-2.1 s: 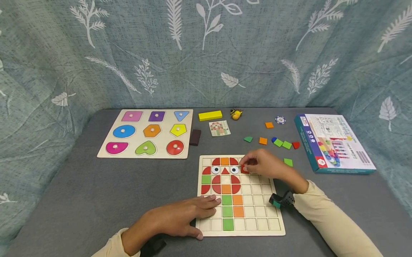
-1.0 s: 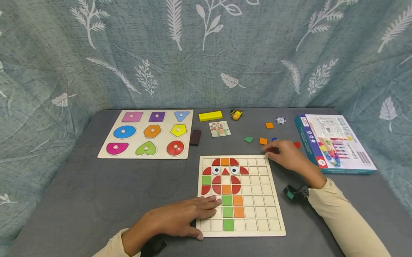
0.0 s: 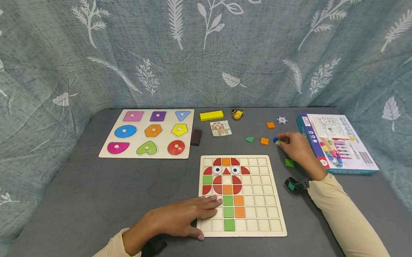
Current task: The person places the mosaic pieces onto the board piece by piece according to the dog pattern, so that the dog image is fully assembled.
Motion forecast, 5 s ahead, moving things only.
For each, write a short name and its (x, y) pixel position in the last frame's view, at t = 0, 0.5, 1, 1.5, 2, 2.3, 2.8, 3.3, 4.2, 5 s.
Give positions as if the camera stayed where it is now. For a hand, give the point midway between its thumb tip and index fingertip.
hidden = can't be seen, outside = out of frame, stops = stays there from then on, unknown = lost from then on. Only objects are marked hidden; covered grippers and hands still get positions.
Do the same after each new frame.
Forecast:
light green square tile: (279, 143) (278, 145) (276, 147) (263, 155) (252, 171) (247, 177) stops
right hand: (268, 140) (267, 141) (264, 143) (253, 151) (240, 166) (236, 172) (235, 174) (242, 168) (275, 143) (282, 148)

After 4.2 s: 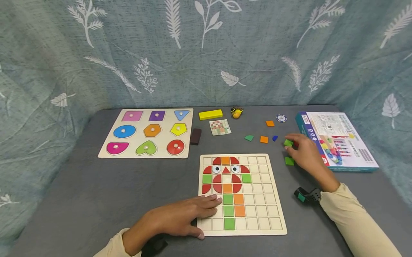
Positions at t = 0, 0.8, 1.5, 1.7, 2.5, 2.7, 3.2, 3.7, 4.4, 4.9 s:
red quarter-circle tile: hidden (293, 147) (286, 148) (287, 147) (269, 153) (266, 156) (260, 165) (253, 178) (248, 185) (248, 185)
right hand: (275, 142) (282, 146) (275, 148) (273, 147) (257, 153) (254, 158) (248, 166) (242, 177) (235, 184) (236, 185)

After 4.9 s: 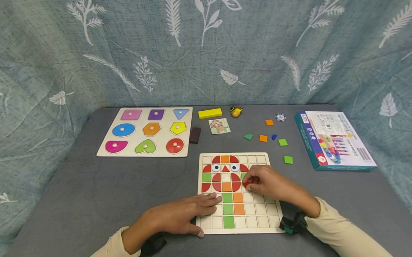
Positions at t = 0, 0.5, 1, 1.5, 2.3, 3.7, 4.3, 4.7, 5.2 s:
orange square tile: (263, 138) (263, 138) (263, 138) (263, 138) (263, 138) (263, 139) (264, 144) (261, 157) (255, 176)
right hand: (235, 184) (236, 184) (236, 183) (236, 182) (261, 165) (252, 139) (254, 142) (251, 154) (245, 172)

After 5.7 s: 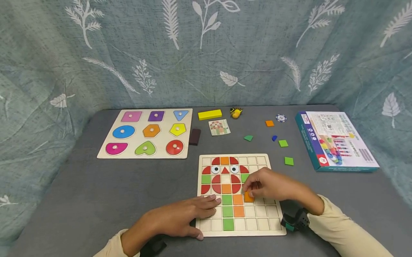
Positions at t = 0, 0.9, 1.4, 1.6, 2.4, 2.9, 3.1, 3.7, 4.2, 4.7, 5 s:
orange square tile: (270, 124) (270, 124) (270, 124) (270, 124) (268, 124) (267, 128) (267, 130) (265, 135) (259, 153) (256, 170) (254, 181)
right hand: (238, 191) (241, 170) (254, 144) (256, 137) (260, 123) (257, 127) (257, 128) (254, 132) (249, 150) (246, 165) (244, 178)

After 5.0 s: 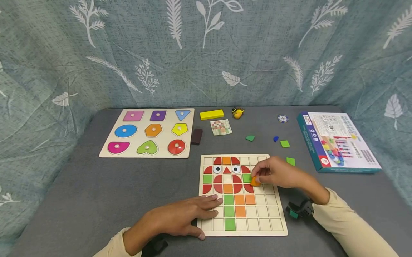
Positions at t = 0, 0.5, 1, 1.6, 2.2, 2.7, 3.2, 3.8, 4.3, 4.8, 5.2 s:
orange square tile: (256, 181) (253, 196) (252, 212) stops
dark green quarter-circle tile: (250, 138) (250, 138) (250, 138) (250, 138) (250, 138) (250, 138) (250, 137) (250, 140) (248, 147) (253, 154) (256, 163)
right hand: (245, 178) (242, 191) (239, 206) (238, 196) (243, 158) (243, 144) (241, 135) (239, 139) (239, 146) (244, 152) (246, 160)

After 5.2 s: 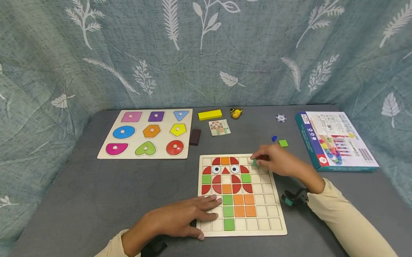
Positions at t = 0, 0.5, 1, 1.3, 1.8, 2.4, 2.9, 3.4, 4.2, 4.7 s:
dark green quarter-circle tile: (255, 163) (257, 182) (259, 197) (260, 200) stops
light green square tile: (289, 161) (289, 161) (289, 161) (289, 161) (289, 161) (289, 161) (289, 161) (289, 161) (282, 168) (267, 187)
right hand: (245, 160) (245, 178) (246, 192) (246, 195) (246, 194) (259, 175) (271, 160) (275, 157) (270, 165) (255, 182)

